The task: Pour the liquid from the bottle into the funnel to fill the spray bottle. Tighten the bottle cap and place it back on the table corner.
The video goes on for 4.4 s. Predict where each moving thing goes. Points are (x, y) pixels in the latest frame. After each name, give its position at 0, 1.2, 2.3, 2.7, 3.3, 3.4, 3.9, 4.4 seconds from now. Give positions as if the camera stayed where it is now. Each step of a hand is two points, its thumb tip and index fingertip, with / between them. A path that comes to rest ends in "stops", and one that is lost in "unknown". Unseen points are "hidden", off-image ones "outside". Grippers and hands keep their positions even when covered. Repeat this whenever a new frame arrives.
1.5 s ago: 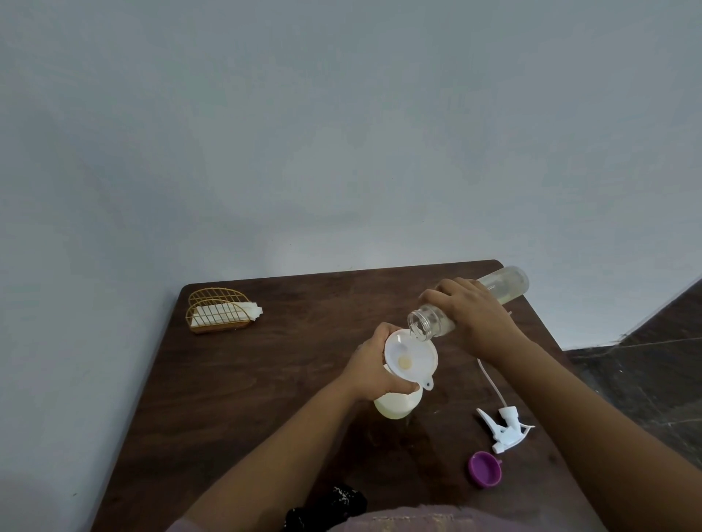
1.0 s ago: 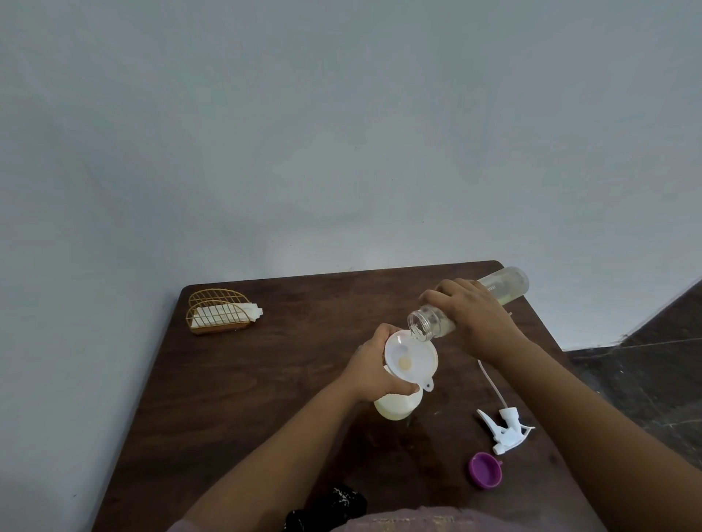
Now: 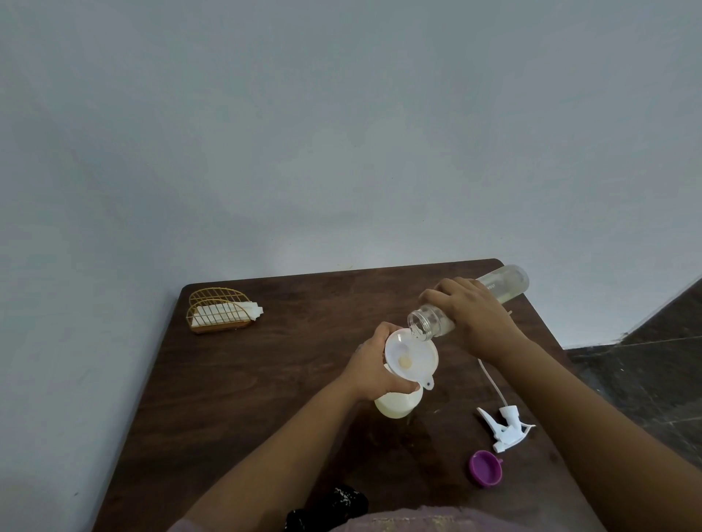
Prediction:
clear cylindrical bottle: (469, 301) (467, 310) (493, 362) (477, 422) (386, 473) (377, 471) (341, 466) (297, 421)
purple bottle cap: (486, 468) (486, 468) (486, 468) (486, 468) (483, 477) (483, 479) (416, 474) (287, 386)
left hand: (419, 384)/(405, 333) (419, 385)/(403, 334) (417, 397)/(393, 335) (378, 427)/(359, 389) (409, 485)/(390, 452) (399, 484)/(377, 449) (366, 472)/(342, 438) (318, 417)/(300, 375)
right hand: (441, 325)/(424, 305) (437, 327)/(423, 307) (470, 350)/(491, 322) (459, 421)/(473, 380) (462, 478)/(456, 437) (482, 487)/(468, 448) (399, 486)/(405, 453) (280, 398)/(267, 360)

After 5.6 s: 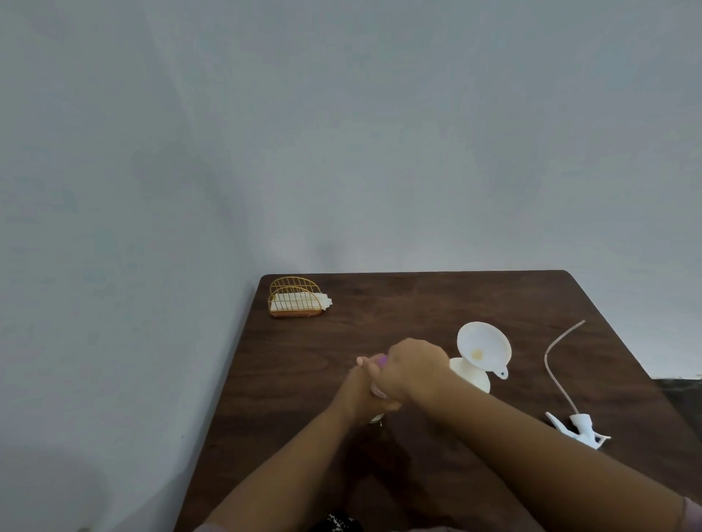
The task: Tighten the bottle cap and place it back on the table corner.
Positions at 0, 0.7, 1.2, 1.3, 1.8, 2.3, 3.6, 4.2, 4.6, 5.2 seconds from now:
clear cylindrical bottle: (376, 408) (368, 408) (370, 404) (370, 407) (369, 404) (369, 408) (367, 409) (368, 410) (368, 410) (368, 396)
purple bottle cap: (381, 361) (358, 369) (362, 366) (360, 366) (364, 359) (362, 363) hidden hidden hidden (367, 364)
left hand: (403, 400)/(397, 372) (377, 392)/(375, 362) (381, 390)/(379, 367) (379, 389)/(380, 366) (375, 380)/(379, 362) (383, 386)/(382, 362) (383, 395)/(377, 368) (384, 397)/(379, 369) (383, 389)/(376, 360) (378, 411)/(375, 374)
right hand: (362, 354)/(395, 378) (347, 365)/(360, 360) (351, 361)/(362, 352) (350, 361)/(361, 354) (339, 378)/(389, 404) (353, 354)/(371, 351) (350, 351)/(369, 349) (350, 350)/(368, 351) (348, 346)/(367, 333) (361, 402)/(354, 338)

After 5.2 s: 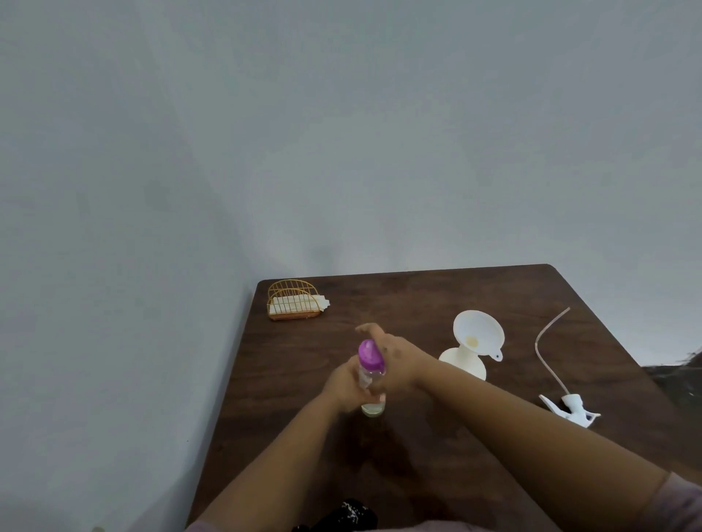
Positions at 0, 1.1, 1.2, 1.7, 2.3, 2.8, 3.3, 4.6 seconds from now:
clear cylindrical bottle: (373, 384) (355, 261) (355, 263) (356, 269) stops
purple bottle cap: (371, 353) (352, 233) (352, 234) (353, 241) stops
left hand: (383, 399)/(378, 365) (364, 254)/(347, 241) (363, 255)/(346, 242) (362, 261)/(350, 250) (362, 263)/(350, 252) (364, 262)/(348, 244) (360, 261)/(346, 242) (449, 315)/(430, 297)
right hand: (368, 388)/(358, 329) (346, 247)/(349, 225) (345, 249)/(348, 227) (347, 253)/(351, 235) (348, 258)/(351, 237) (349, 259)/(351, 230) (348, 257)/(353, 233) (479, 284)/(493, 272)

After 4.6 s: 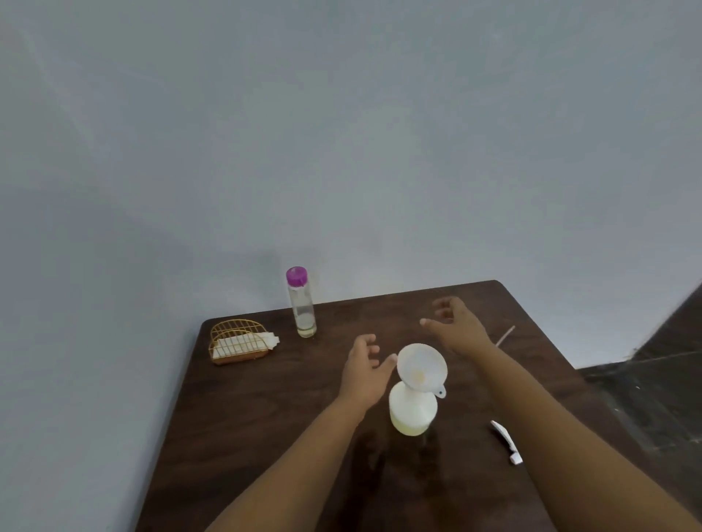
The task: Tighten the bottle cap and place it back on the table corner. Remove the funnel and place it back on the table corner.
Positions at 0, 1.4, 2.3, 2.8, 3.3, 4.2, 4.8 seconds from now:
white plastic funnel: (421, 369) (425, 354) (430, 357) (427, 356) (426, 357) (435, 335) (370, 304)
left hand: (394, 353)/(375, 335) (431, 384)/(416, 369) (431, 385)/(418, 369) (433, 384)/(416, 368) (432, 384)/(416, 367) (420, 358)/(400, 339) (358, 302)/(355, 293)
right hand: (420, 318)/(434, 304) (447, 346)/(434, 333) (445, 345)/(436, 333) (445, 347)/(436, 334) (444, 349)/(435, 336) (452, 334)/(441, 329) (395, 288)/(391, 310)

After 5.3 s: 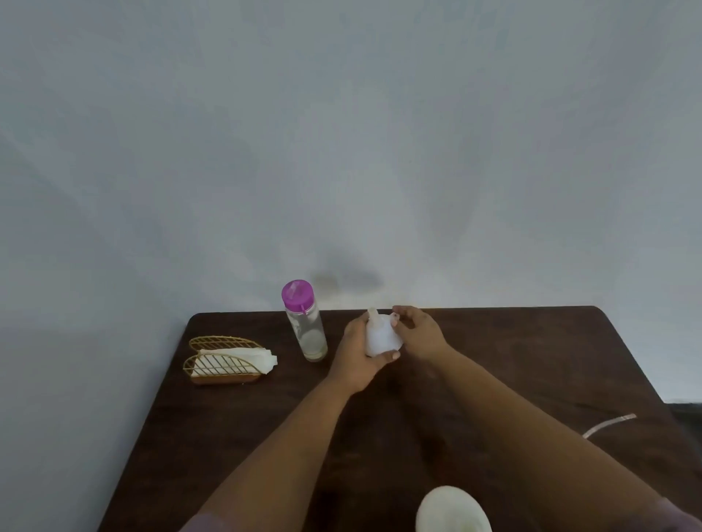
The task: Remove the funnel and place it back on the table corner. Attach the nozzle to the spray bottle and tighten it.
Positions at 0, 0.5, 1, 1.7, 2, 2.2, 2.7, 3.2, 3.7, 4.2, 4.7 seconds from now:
left hand: (399, 353)/(373, 317) (377, 359)/(369, 316) (375, 358)/(350, 313) (480, 460)/(456, 410) outside/(579, 506) outside outside (447, 469)/(401, 408) (494, 495)/(494, 488) outside/(472, 497) outside/(467, 508)
right hand: (395, 321)/(395, 310) (388, 339)/(390, 329) (399, 353)/(398, 338) (525, 499)/(517, 465) outside outside outside outside outside outside outside

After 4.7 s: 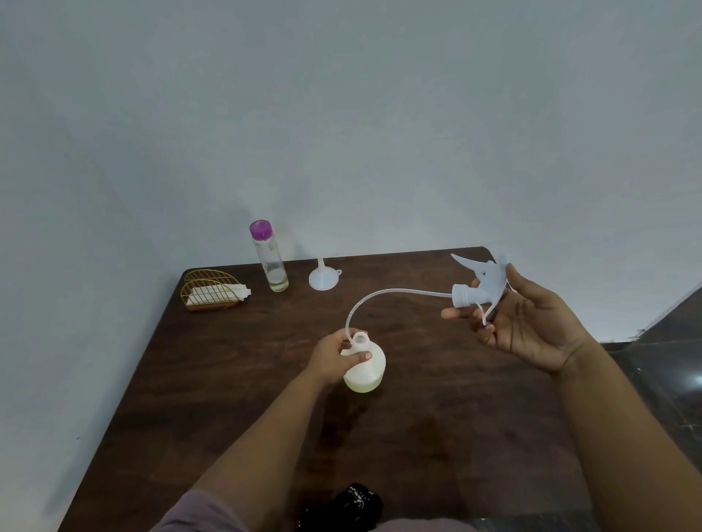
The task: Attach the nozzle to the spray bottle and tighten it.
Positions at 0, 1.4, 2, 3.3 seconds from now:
white spray nozzle with tube: (484, 285) (347, 325) (359, 318) (359, 322)
right hand: (504, 265)/(461, 274) (356, 343)/(354, 330) (352, 330)/(364, 337) (349, 342)/(361, 335)

